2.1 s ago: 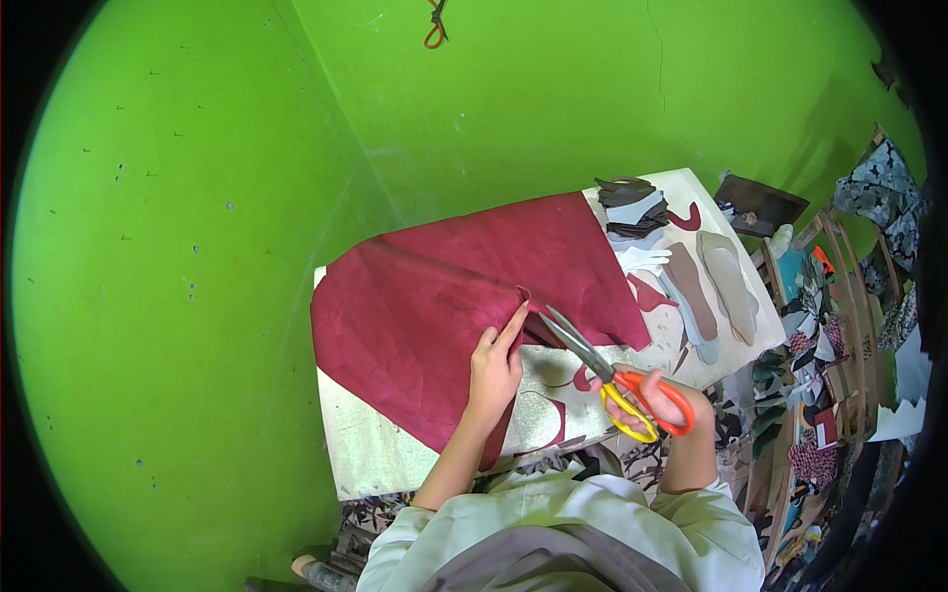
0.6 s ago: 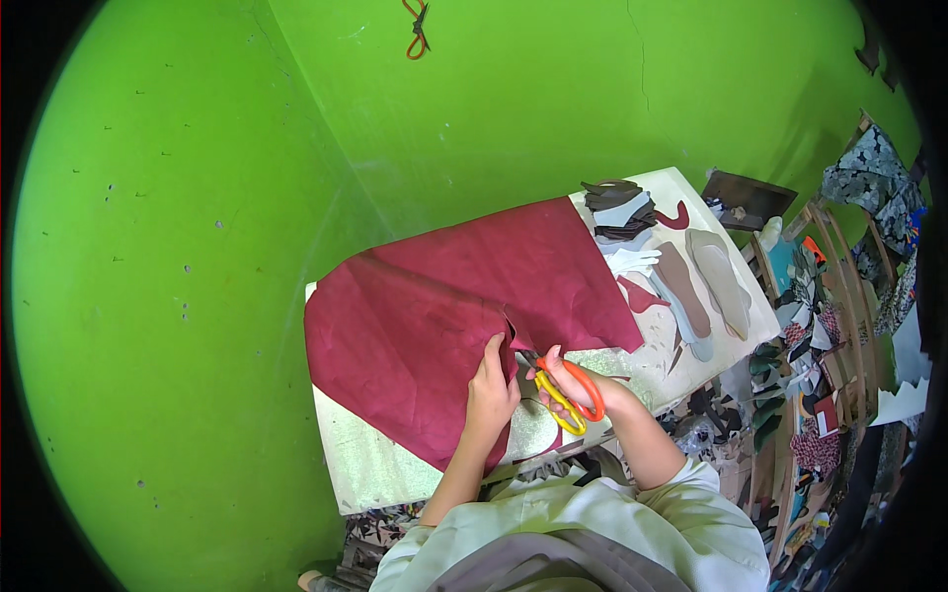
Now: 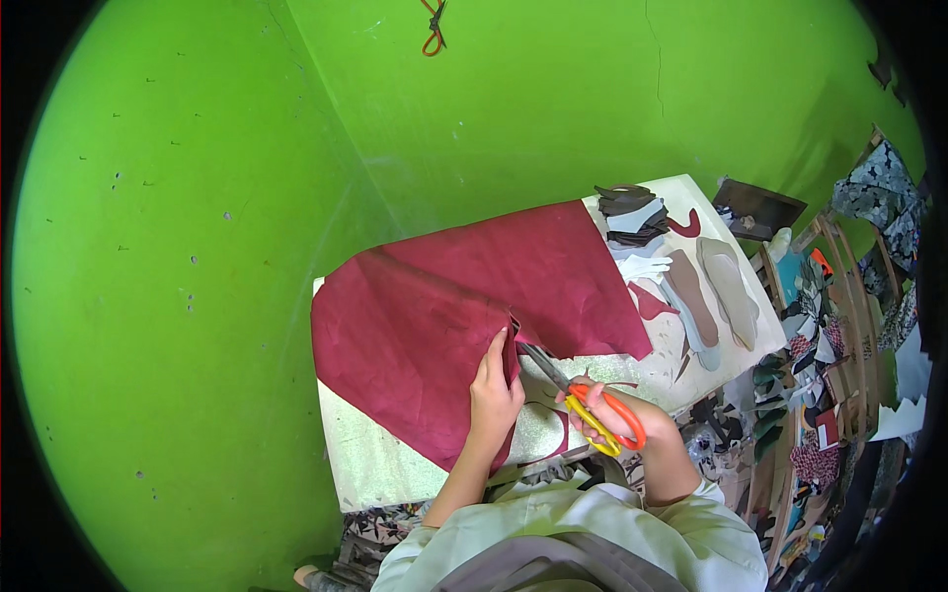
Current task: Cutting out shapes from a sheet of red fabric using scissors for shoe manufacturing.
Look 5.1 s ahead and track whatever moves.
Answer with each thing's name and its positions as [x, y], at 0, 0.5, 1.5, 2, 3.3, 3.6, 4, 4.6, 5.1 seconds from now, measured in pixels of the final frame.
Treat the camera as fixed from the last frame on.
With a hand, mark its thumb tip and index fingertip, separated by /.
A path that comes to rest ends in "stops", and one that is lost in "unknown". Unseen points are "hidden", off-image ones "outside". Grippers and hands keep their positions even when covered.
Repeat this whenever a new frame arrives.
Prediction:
large scissors with orange and yellow handles: [570, 391] [556, 376] [547, 386] [553, 385] [565, 370] [567, 360] [565, 354] [556, 354] [551, 350]
large red fabric sheet: [459, 314] [461, 314] [459, 283] [463, 276] [438, 301] stops
left hand: [511, 372]/[502, 332] [514, 374]/[507, 333] [522, 305]/[518, 305] [534, 321]/[528, 320] [524, 280]/[525, 276] [520, 274]/[521, 271] stops
right hand: [595, 381]/[559, 404] [575, 360]/[543, 389] [536, 382]/[545, 397] [542, 380]/[549, 396] [540, 405]/[581, 357] [539, 393]/[580, 347] [541, 382]/[579, 335] [532, 385]/[573, 349] [532, 378]/[564, 345]

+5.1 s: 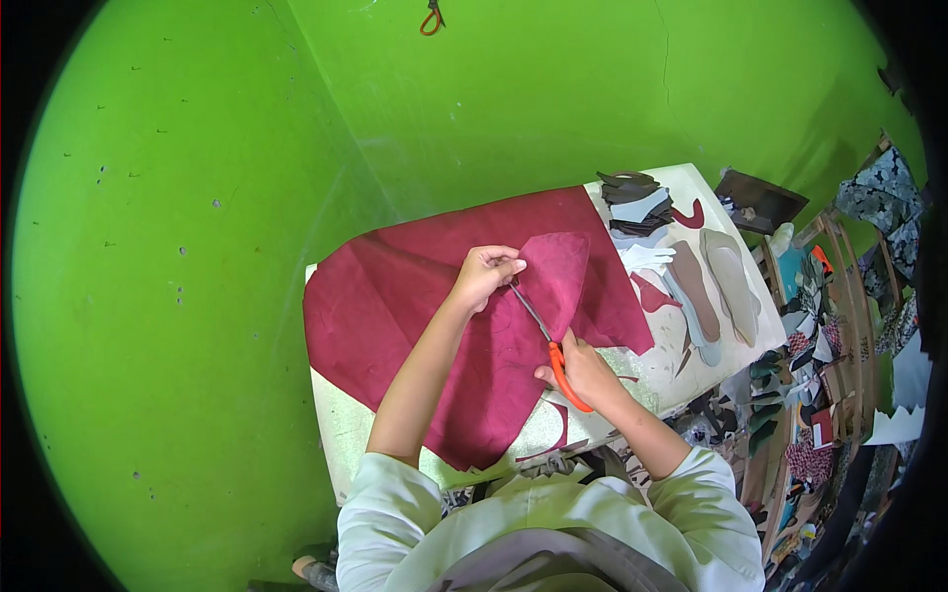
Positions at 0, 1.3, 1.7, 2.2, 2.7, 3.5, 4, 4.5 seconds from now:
large scissors with orange and yellow handles: [552, 345] [542, 340] [542, 339] [549, 339] [619, 326] [678, 253] [690, 261] [683, 256]
small red fabric piece: [555, 274] [551, 272] [551, 270] [550, 265] [534, 264] [612, 309] [615, 291] [598, 317]
left hand: [521, 264]/[521, 260] [516, 266]/[516, 260] [515, 266]/[516, 260] [512, 261]/[512, 255] [498, 252]/[500, 250] [574, 310]/[567, 295] [589, 317]/[585, 307] [603, 347]/[583, 338]
right hand: [532, 374]/[566, 339] [519, 360]/[560, 323] [518, 356]/[561, 325] [523, 349]/[563, 329] [610, 334]/[617, 334] [639, 286]/[649, 249] [667, 320]/[667, 270] [657, 295]/[663, 267]

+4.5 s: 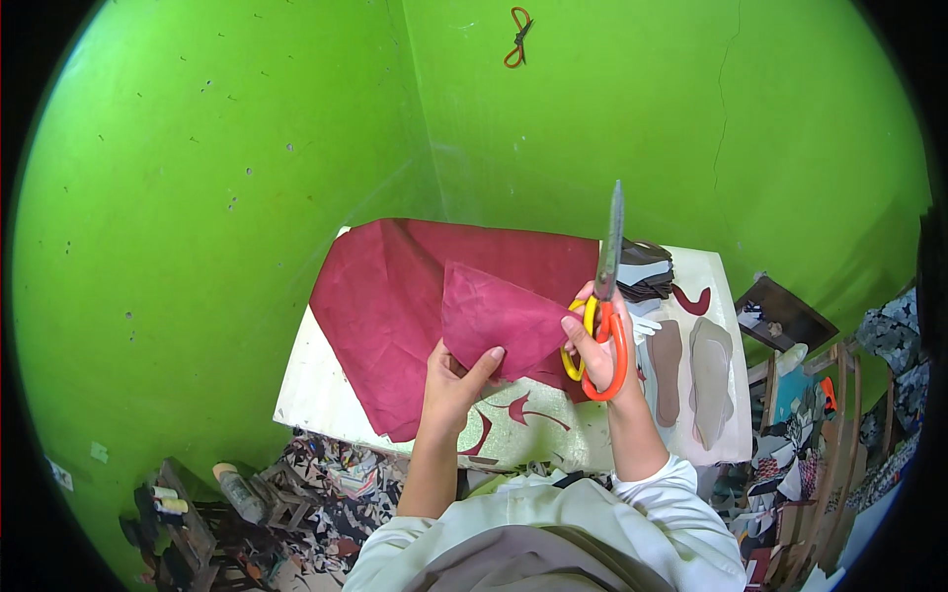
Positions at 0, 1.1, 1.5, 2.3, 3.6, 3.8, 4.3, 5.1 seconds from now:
large scissors with orange and yellow handles: [604, 297] [603, 318] [572, 353] [575, 388] [571, 388] [567, 390] [572, 389] [576, 382]
small red fabric piece: [501, 320] [508, 335] [477, 334] [487, 360] [486, 359] [485, 362] [490, 360] [500, 358]
left hand: [497, 348]/[485, 335] [501, 353]/[484, 329] [473, 359]/[456, 341] [483, 381]/[469, 362] [482, 382]/[466, 362] [480, 383]/[465, 362] [487, 383]/[472, 360] [498, 381]/[479, 357]
right hand: [564, 323]/[581, 302] [561, 350]/[579, 318] [583, 394]/[557, 353] [632, 438]/[558, 393] [600, 422]/[551, 396] [616, 440]/[552, 398] [615, 429]/[557, 395] [636, 435]/[553, 381]

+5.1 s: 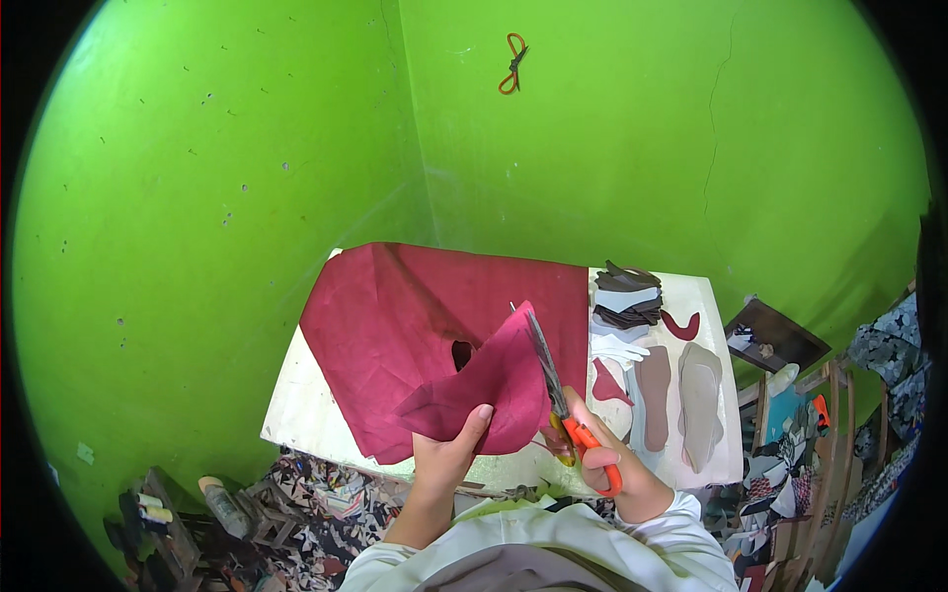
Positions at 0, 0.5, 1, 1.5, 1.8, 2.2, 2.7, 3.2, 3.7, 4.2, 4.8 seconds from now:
small red fabric piece: [487, 385] [488, 390] [489, 396] [486, 393] [483, 392] [483, 394] [484, 397] [480, 396] [481, 403] [486, 404] [488, 409]
right hand: [621, 461]/[540, 408] [612, 464]/[548, 415] [600, 465]/[551, 423] [591, 456]/[549, 419] [599, 455]/[545, 416] [597, 453]/[542, 420] [602, 450]/[547, 418] [587, 449]/[545, 420] [583, 447]/[541, 418] [582, 442]/[547, 418] [591, 429]/[547, 420]

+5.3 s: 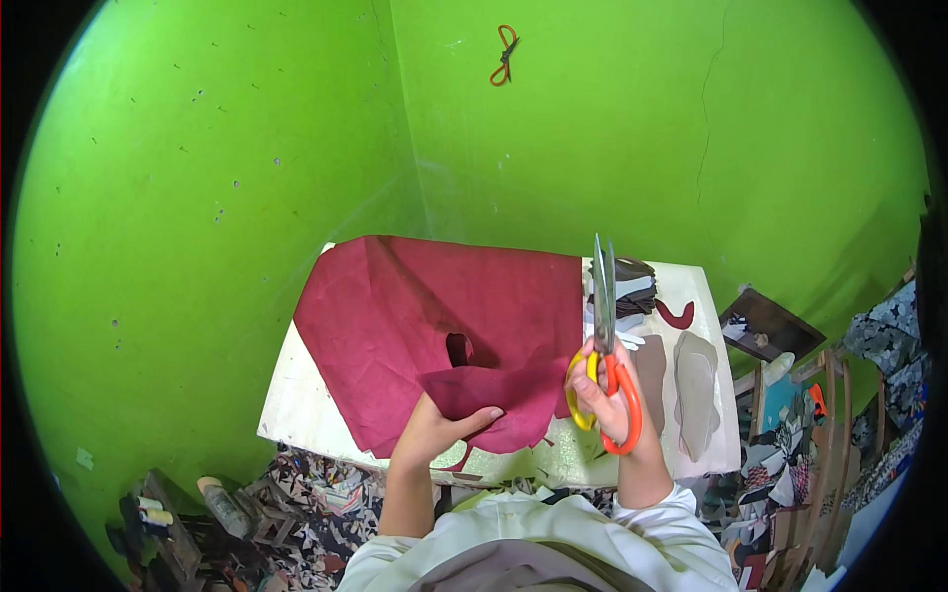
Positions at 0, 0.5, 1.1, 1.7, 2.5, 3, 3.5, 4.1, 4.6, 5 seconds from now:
large scissors with orange and yellow handles: [604, 348] [638, 337] [553, 408] [557, 420] [550, 423] [549, 425] [551, 419] stops
small red fabric piece: [501, 400] [542, 302] [402, 303] [406, 320] [436, 325] [431, 327] [436, 324] [442, 318] [449, 316] [459, 315]
left hand: [493, 406]/[479, 378] [491, 361]/[492, 341] [447, 340]/[469, 366] [456, 355]/[483, 380] [481, 366]/[495, 387] [476, 371]/[492, 391] [479, 367]/[490, 380] [481, 362]/[488, 379] [486, 362]/[491, 383] [490, 362]/[495, 385]
right hand: [572, 382]/[583, 361] [589, 358]/[609, 336] [576, 437]/[540, 414] [591, 477]/[546, 421] [548, 460]/[535, 429] [579, 462]/[532, 429] [556, 434]/[535, 429] [557, 445]/[540, 428] [560, 447]/[543, 431] [562, 423]/[554, 436]

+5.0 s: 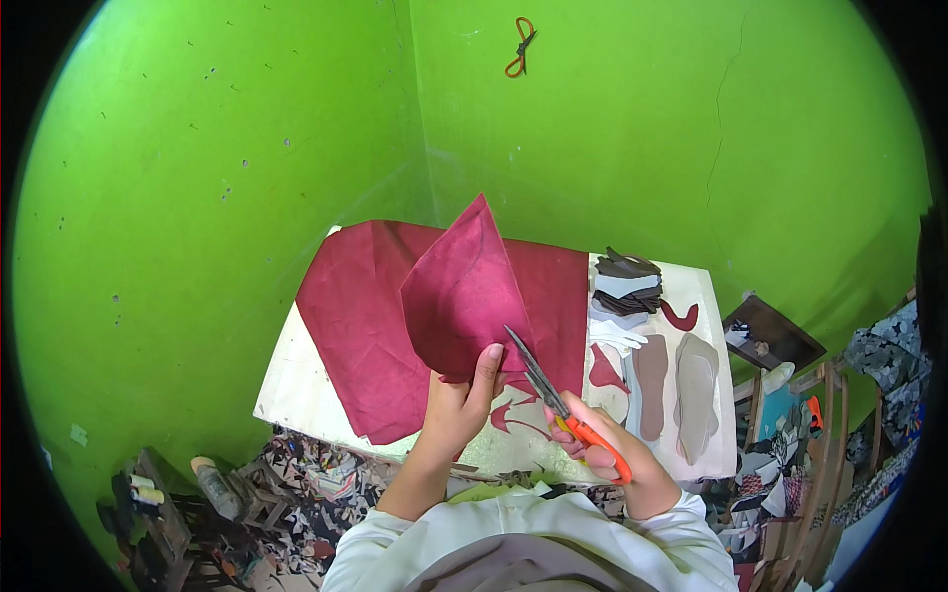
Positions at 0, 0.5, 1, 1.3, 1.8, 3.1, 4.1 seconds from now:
small red fabric piece: [467, 299] [465, 297] [482, 298] [487, 302] [496, 305] [524, 302] [536, 310]
left hand: [496, 349]/[499, 373] [495, 346]/[498, 375] [501, 350]/[502, 381] [506, 352]/[503, 381] [512, 356]/[505, 380] [506, 351]/[504, 376] [514, 359]/[514, 373]
right hand: [565, 415]/[555, 429] [564, 424]/[557, 427] [568, 429]/[552, 421] [570, 422]/[554, 423] [573, 416]/[553, 422] [570, 433]/[559, 427] [577, 435]/[560, 432]

